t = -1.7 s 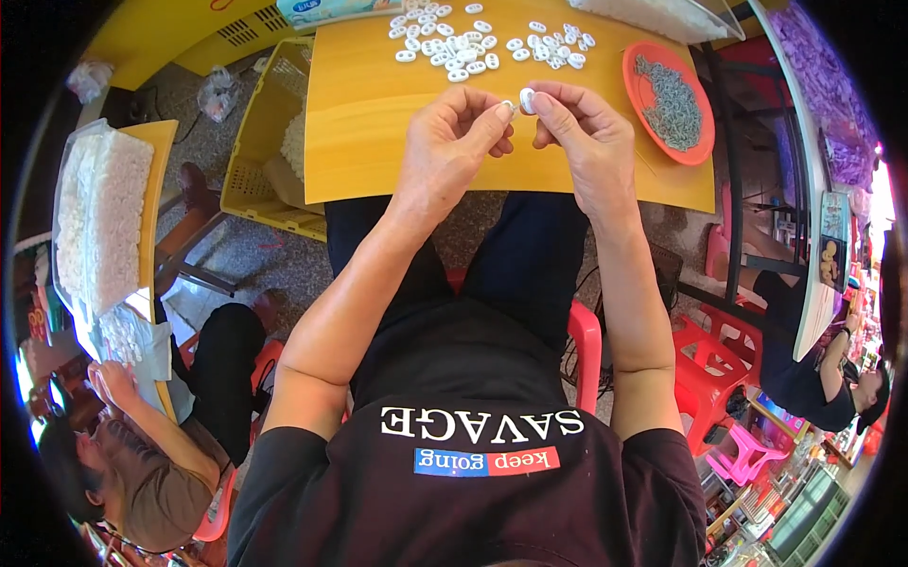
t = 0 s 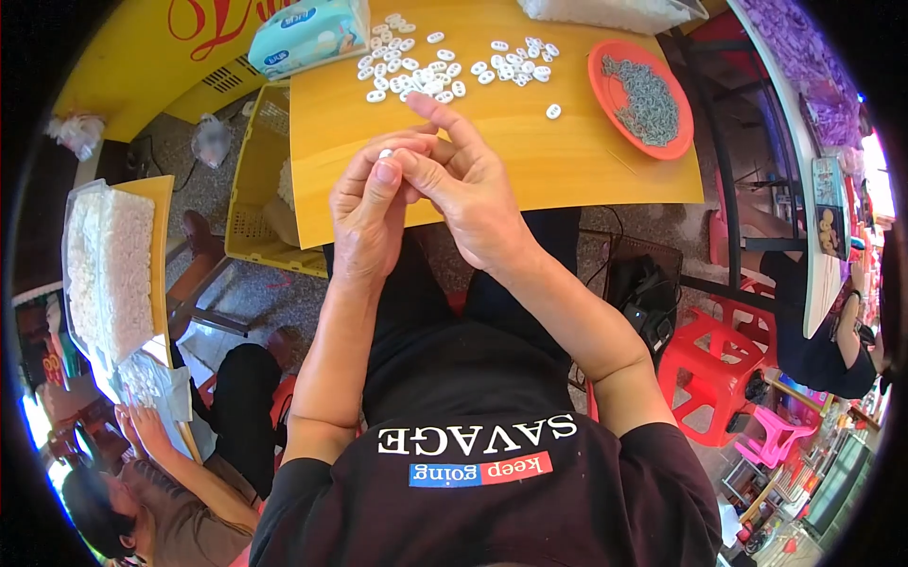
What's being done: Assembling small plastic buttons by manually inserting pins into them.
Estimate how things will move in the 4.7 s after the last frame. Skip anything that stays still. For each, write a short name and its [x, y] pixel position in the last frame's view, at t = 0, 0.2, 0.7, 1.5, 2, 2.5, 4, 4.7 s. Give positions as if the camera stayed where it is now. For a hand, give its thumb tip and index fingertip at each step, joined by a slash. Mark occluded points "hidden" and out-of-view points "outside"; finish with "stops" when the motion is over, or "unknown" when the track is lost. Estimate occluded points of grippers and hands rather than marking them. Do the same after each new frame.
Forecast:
white two-hole button insert: [386, 155] [284, 155] hidden hidden hidden hidden hidden hidden
white oval button shell: [386, 153] [284, 155] hidden hidden hidden hidden hidden hidden
white two-hole button insert: hidden hidden hidden [525, 90] [518, 122] [520, 124] [503, 144] [504, 137]
left hand: [388, 157]/[413, 139] [302, 155]/[299, 138] [279, 165]/[255, 148] [467, 145]/[468, 126] [515, 121]/[511, 122] [520, 131]/[520, 128] [499, 146]/[498, 143] [501, 141]/[498, 141]
right hand: [411, 153]/[422, 98] [497, 95]/[497, 85] [524, 107]/[523, 99] [532, 88]/[528, 84] [531, 126]/[521, 116] [534, 129]/[527, 119] [627, 93]/[632, 91] [615, 77]/[597, 73]

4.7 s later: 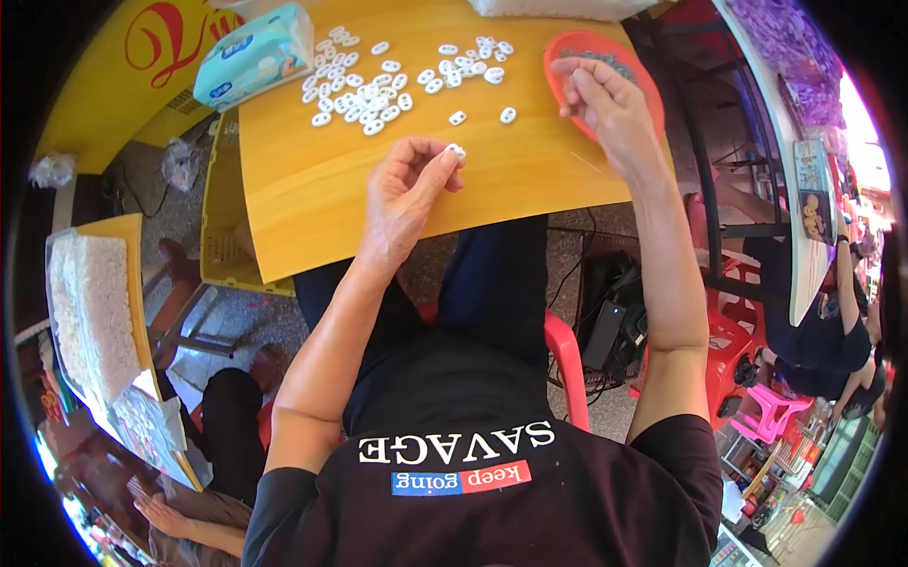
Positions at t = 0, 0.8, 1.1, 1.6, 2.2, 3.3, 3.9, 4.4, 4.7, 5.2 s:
white two-hole button insert: [455, 150] [444, 150] [432, 145] [439, 147] [444, 152] [446, 145] [433, 166] [429, 163] [427, 161] [435, 150]
white oval button shell: [508, 115] [508, 115] [508, 115] [508, 115] [508, 115] [508, 115] [508, 115] [511, 107] [477, 125] [457, 143]
small metal pin: hidden hidden [442, 146] [451, 146] [454, 151] [455, 147] [440, 166] [437, 159] [435, 155] [444, 150]
left hand: [452, 155]/[451, 154] [437, 156]/[439, 149] [421, 149]/[428, 146] [432, 149]/[437, 147] [438, 156]/[443, 150] [440, 146]/[444, 151] [430, 168]/[432, 168] unknown
right hand: [575, 73]/[555, 70] [457, 134]/[451, 131] [453, 149]/[447, 135] [465, 139]/[457, 139] [464, 145]/[459, 144] [461, 142]/[463, 140] [450, 161]/[453, 157] [512, 111]/[525, 108] [482, 129]/[476, 120] [473, 139]/[449, 129]

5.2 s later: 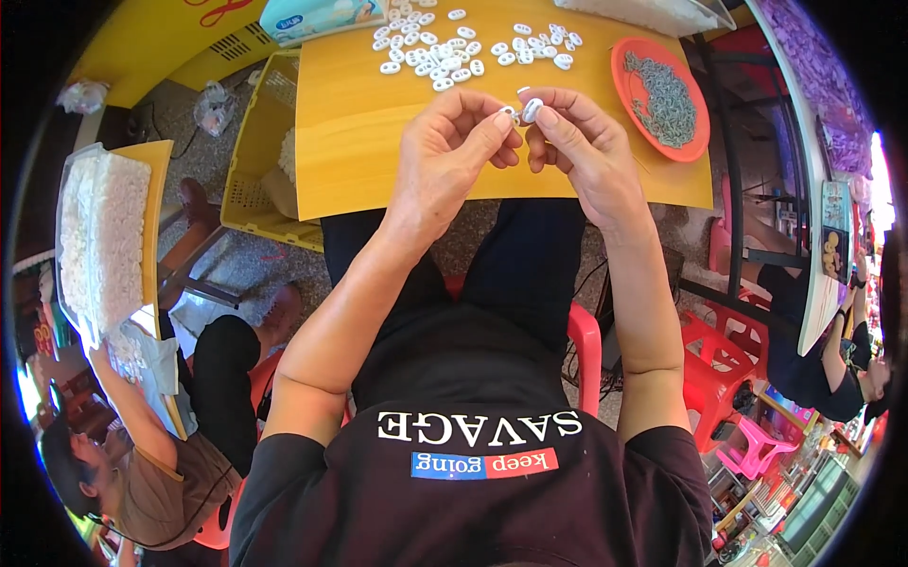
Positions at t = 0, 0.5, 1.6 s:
white oval button shell: [532, 111] [531, 110] [509, 117]
right hand: [548, 110]/[522, 98] [541, 117]/[534, 94] [524, 122]/[514, 101]

